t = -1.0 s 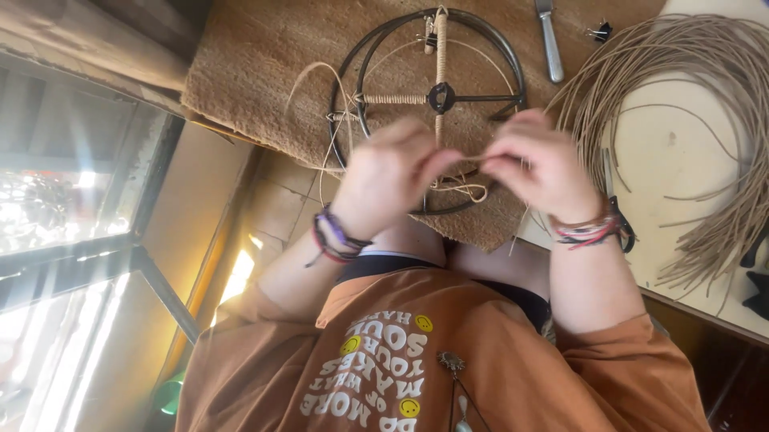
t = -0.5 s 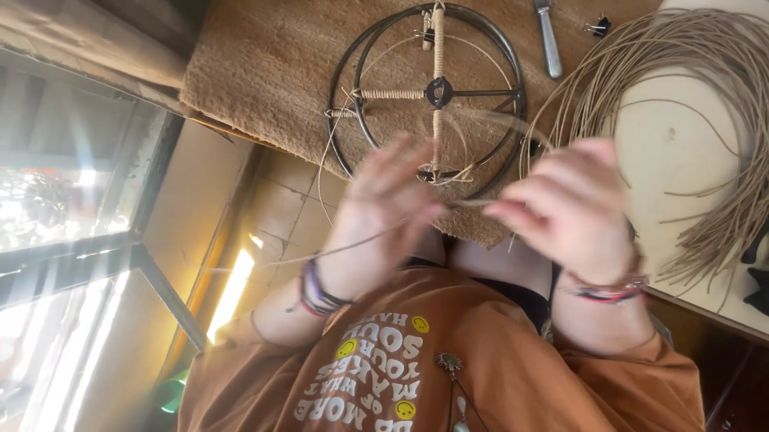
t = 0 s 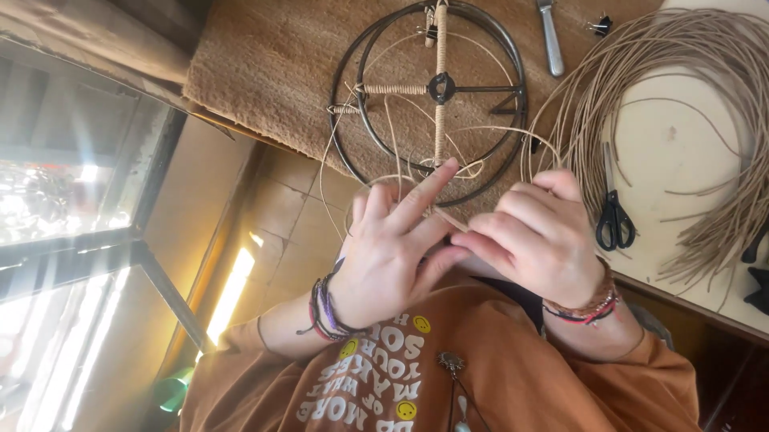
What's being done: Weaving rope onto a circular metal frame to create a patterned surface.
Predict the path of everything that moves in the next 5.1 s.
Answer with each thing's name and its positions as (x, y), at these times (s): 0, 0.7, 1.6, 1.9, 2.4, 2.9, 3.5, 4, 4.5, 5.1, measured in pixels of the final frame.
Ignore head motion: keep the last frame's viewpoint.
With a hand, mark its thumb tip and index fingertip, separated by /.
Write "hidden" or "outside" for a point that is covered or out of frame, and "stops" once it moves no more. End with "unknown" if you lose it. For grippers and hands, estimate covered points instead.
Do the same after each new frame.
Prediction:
long tan rope strand: (454, 222) (433, 220) (464, 196) (449, 226) (459, 230) (448, 235) (459, 222) (438, 203) (447, 196) (474, 208)
left hand: (459, 249)/(454, 220) (363, 204)/(370, 198) (421, 190)/(418, 188) (421, 222)/(445, 188) (425, 237)/(448, 190) (419, 225)/(447, 200) (401, 218)/(400, 221) (405, 197)/(414, 194) (446, 203)/(463, 210) (455, 242)/(468, 252)
right hand: (453, 235)/(480, 227) (474, 229)/(479, 215) (502, 190)/(511, 177) (467, 229)/(500, 224) (475, 231)/(507, 231) (458, 240)/(488, 236) (490, 229)/(501, 228) (483, 210)/(477, 202) (461, 211)/(453, 207) (484, 219)/(454, 209)

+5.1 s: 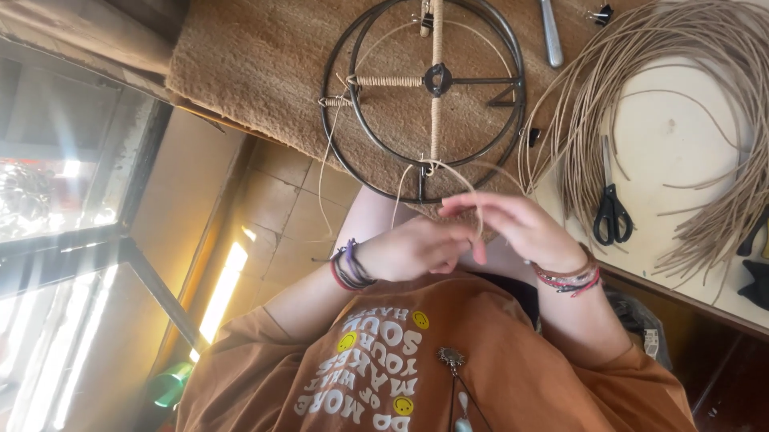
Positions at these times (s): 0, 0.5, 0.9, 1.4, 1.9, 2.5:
long tan rope strand: (473, 202) (472, 203) (485, 208) (478, 242) (447, 251) (451, 241)
left hand: (453, 237)/(467, 247) (458, 252)/(463, 249) (451, 245)/(471, 245) (425, 216)/(447, 217) (431, 176)/(421, 176) (431, 178)/(419, 183)
right hand: (483, 213)/(452, 203) (502, 203)/(460, 199) (487, 210)/(453, 196) (486, 187)/(464, 172) (426, 172)/(411, 137) (532, 143)/(542, 128)

